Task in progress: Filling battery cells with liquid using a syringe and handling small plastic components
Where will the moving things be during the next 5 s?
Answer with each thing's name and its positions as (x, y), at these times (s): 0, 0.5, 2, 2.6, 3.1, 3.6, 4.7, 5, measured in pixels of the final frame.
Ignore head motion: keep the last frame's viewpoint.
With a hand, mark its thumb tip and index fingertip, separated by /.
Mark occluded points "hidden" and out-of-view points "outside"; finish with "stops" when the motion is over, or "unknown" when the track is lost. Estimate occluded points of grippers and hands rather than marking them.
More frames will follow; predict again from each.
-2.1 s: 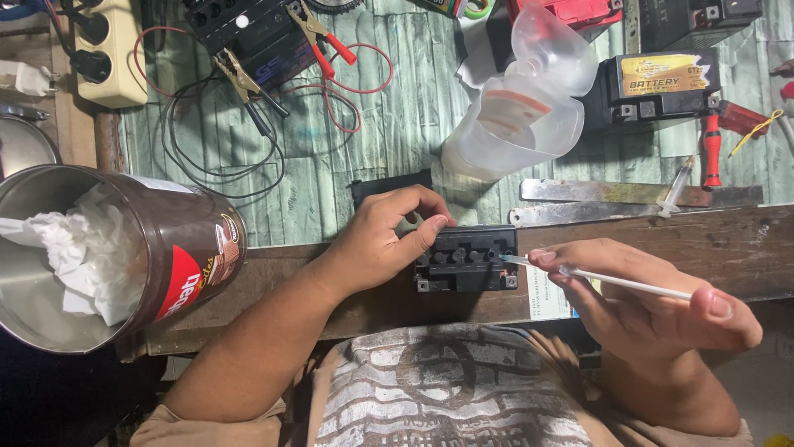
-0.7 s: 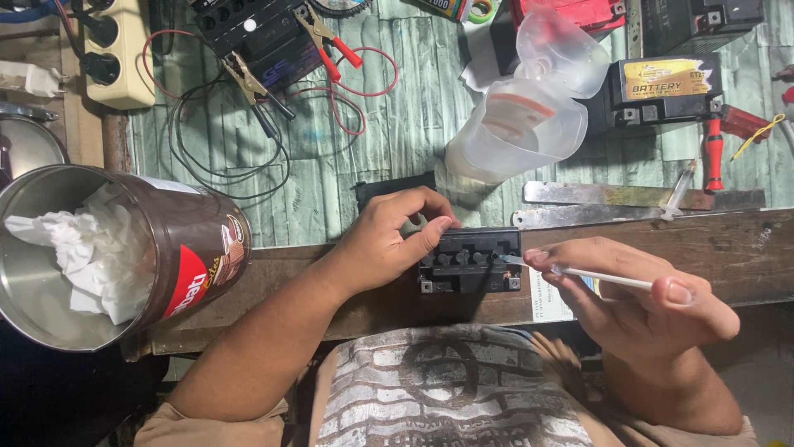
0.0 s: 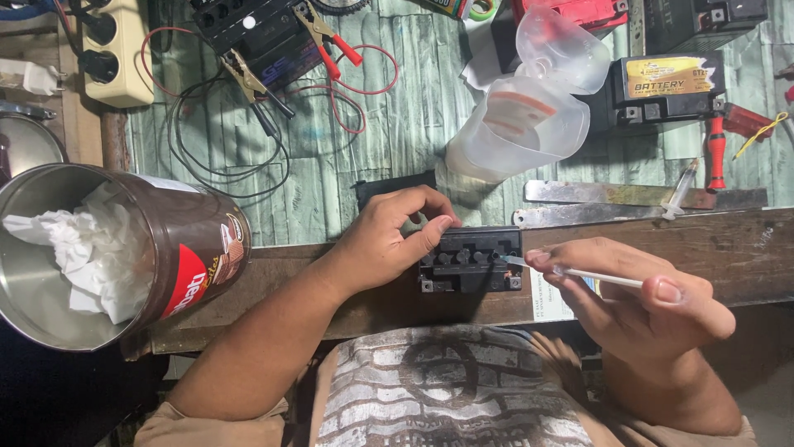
right hand: (548, 279)/(655, 300) (550, 280)/(648, 297) (554, 274)/(624, 269) (556, 274)/(615, 265) (559, 275)/(610, 269) (558, 271)/(611, 267) (557, 271)/(602, 270) (558, 271)/(597, 269)

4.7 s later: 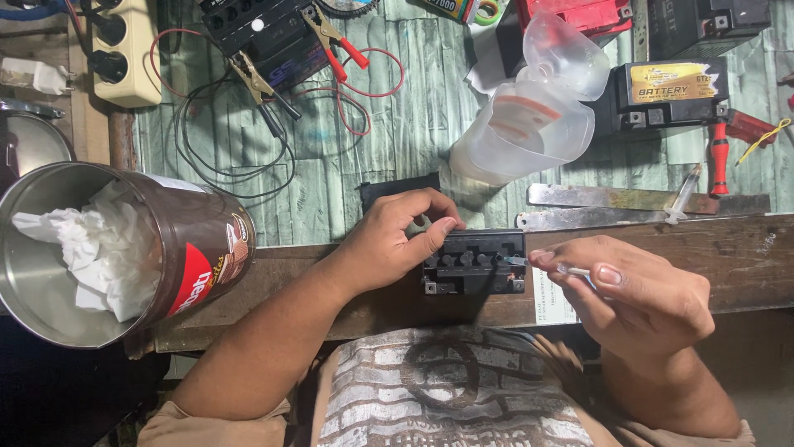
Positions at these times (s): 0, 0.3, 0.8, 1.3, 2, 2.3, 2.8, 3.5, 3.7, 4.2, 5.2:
thin syringe with white plunger and blue tip: (560, 268) (559, 268) (558, 268) (556, 267) (556, 267) (560, 270) (587, 282) (636, 98) (623, 67) (602, 66) (567, 65)
left hand: (450, 221)/(456, 224) (450, 220)/(455, 223) (450, 222)/(454, 224) (450, 222)/(454, 224) (448, 222)/(455, 224) (450, 222)/(456, 224) (435, 208)/(445, 214) (572, 111)/(585, 76) (594, 108)/(613, 31) (569, 94)/(569, 14) (561, 89)/(542, 55)
right hand: (560, 275)/(604, 273) (560, 274)/(599, 272) (559, 276)/(593, 272) (551, 273)/(586, 269) (548, 273)/(580, 269) (549, 273)/(580, 270) (623, 290)/(665, 295) (666, 86)/(731, 64) (598, 69)/(627, 52) (580, 65)/(584, 55) (579, 60)/(590, 57)

